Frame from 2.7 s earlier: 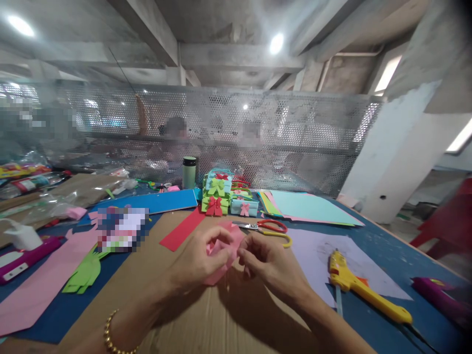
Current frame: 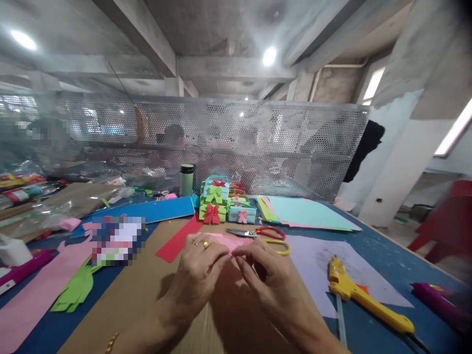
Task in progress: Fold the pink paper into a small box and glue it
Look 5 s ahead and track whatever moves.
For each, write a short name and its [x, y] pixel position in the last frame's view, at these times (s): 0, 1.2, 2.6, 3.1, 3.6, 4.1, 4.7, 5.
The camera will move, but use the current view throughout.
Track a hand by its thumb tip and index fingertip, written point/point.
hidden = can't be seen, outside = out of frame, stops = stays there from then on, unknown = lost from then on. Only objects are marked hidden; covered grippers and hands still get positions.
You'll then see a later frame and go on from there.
pink paper box: [227, 244] [230, 249] [237, 297] [237, 293] [237, 298] [236, 299] [244, 283] [229, 246]
left hand: [227, 252]/[230, 258] [230, 254]/[236, 258] [231, 264]/[235, 269] [229, 263]/[239, 263] [229, 264]/[240, 269] [229, 261]/[240, 265] [225, 260]/[233, 261] [218, 251]/[226, 251]
right hand: [243, 259]/[235, 261] [242, 259]/[232, 262] [245, 263]/[241, 272] [247, 260]/[242, 270] [249, 265]/[242, 277] [248, 260]/[239, 270] [261, 254]/[254, 269] [271, 236]/[265, 247]

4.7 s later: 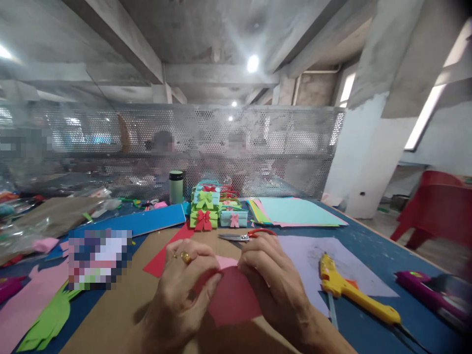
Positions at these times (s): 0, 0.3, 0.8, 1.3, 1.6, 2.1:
pink paper box: [232, 293] [217, 253] [218, 246] [215, 276] [220, 293] [222, 291]
left hand: [213, 270]/[221, 270] [205, 261]/[214, 260] [237, 290]/[239, 270] [203, 229]/[218, 245] [215, 258]/[213, 261] [210, 257]/[213, 262]
right hand: [249, 260]/[242, 276] [258, 239]/[254, 252] [237, 248]/[245, 268] [244, 260]/[246, 272] [236, 260]/[242, 267] [234, 259]/[239, 266]

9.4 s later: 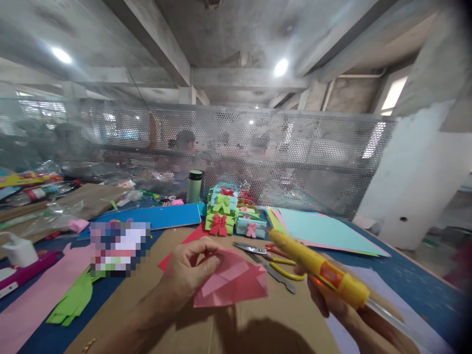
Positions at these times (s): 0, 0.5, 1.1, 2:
pink paper box: [231, 279] [228, 314] [233, 309] [226, 319]
yellow glue gun: [321, 267] [361, 290] [362, 316] [362, 316]
left hand: [225, 257]/[227, 257] [229, 267]/[226, 263] [226, 270]/[233, 269] [232, 276]/[237, 282]
right hand: [331, 297]/[313, 265] [365, 299]/[359, 293] [242, 272]/[235, 256] [234, 275]/[237, 270]

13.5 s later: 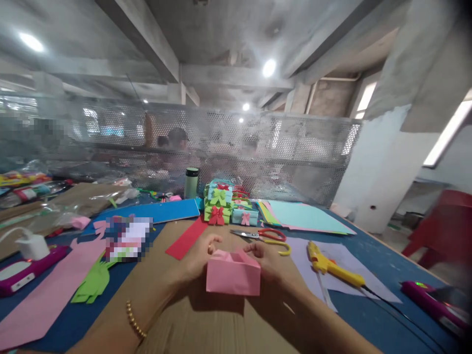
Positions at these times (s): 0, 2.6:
pink paper box: [234, 272] [234, 302]
yellow glue gun: [330, 265] [243, 256]
left hand: [226, 256]/[222, 241] [217, 273]/[209, 279]
right hand: [240, 254]/[245, 256] [259, 263]/[258, 275]

